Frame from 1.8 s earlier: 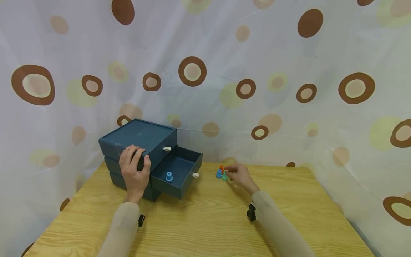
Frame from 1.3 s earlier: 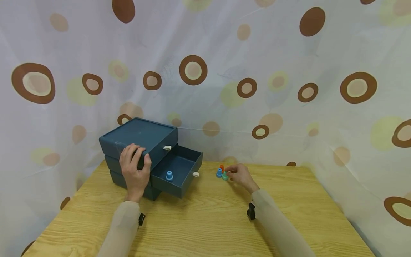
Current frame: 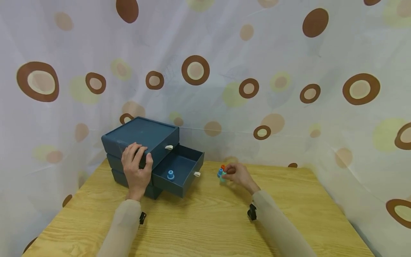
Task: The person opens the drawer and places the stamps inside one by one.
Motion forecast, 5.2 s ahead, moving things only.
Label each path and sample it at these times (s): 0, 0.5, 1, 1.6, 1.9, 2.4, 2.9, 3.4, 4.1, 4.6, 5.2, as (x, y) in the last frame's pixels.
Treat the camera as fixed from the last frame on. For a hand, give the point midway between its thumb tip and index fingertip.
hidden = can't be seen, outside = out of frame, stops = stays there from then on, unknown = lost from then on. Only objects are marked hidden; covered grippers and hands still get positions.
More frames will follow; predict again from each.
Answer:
mint green stamp: (222, 178) (217, 174) (211, 164) (201, 157) (194, 158) (189, 159) (185, 160) (180, 163) (179, 165) (179, 164) (181, 168)
right hand: (227, 173) (221, 169) (216, 159) (206, 153) (200, 153) (195, 155) (190, 156) (185, 159) stops

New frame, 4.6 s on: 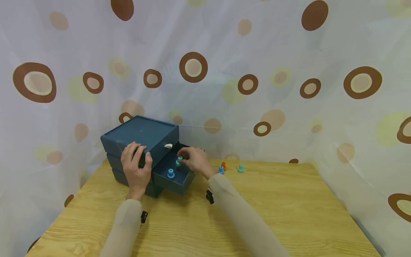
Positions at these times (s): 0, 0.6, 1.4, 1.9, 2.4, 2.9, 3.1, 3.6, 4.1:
right hand: (184, 158) (184, 157) (189, 155) (202, 154) (210, 156) (223, 158) (227, 159) (230, 160) (228, 162)

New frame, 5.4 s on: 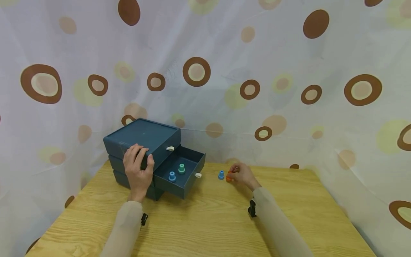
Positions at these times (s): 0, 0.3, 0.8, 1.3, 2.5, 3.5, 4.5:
orange stamp: (229, 176) (228, 171) (225, 164) (216, 160) (196, 153) (187, 156) (189, 161)
right hand: (233, 172) (231, 167) (228, 160) (220, 155) (202, 149) (192, 152) (193, 154)

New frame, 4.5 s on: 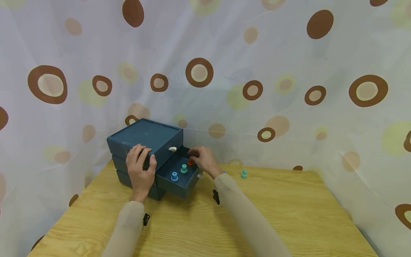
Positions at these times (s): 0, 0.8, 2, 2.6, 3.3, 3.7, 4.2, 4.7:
dark blue drawer with white handle: (182, 172) (182, 172) (182, 172) (182, 171) (178, 170) (175, 169) (173, 168) (171, 168)
right hand: (195, 154) (203, 160) (203, 171) (203, 172) (196, 170) (190, 168) (187, 167) (183, 165)

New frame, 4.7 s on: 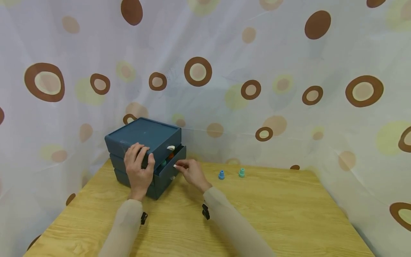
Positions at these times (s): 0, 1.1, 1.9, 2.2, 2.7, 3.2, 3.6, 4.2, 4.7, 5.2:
dark blue drawer with white handle: (166, 186) (166, 186) (166, 186) (168, 179) (168, 179) (172, 181) (174, 182) (177, 183) (179, 184) (181, 185)
right hand: (181, 164) (176, 163) (180, 174) (178, 177) (179, 179) (187, 180) (192, 183) (198, 185) (201, 186) (204, 188)

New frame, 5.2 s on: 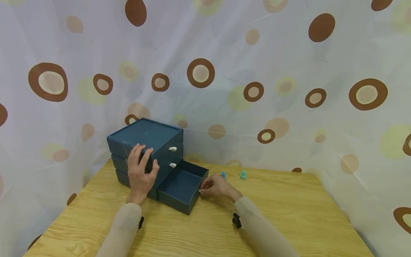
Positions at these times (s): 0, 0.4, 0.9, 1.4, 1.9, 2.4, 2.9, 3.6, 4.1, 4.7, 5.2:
blue stamp: (223, 175) (223, 175) (223, 175) (223, 175) (224, 177) (223, 176) (222, 178) (223, 179) (222, 174) (213, 170) (200, 171)
right hand: (206, 189) (207, 187) (219, 179) (230, 172) (230, 172) (228, 173) (226, 174) (227, 174) (226, 169) (217, 165) (205, 167)

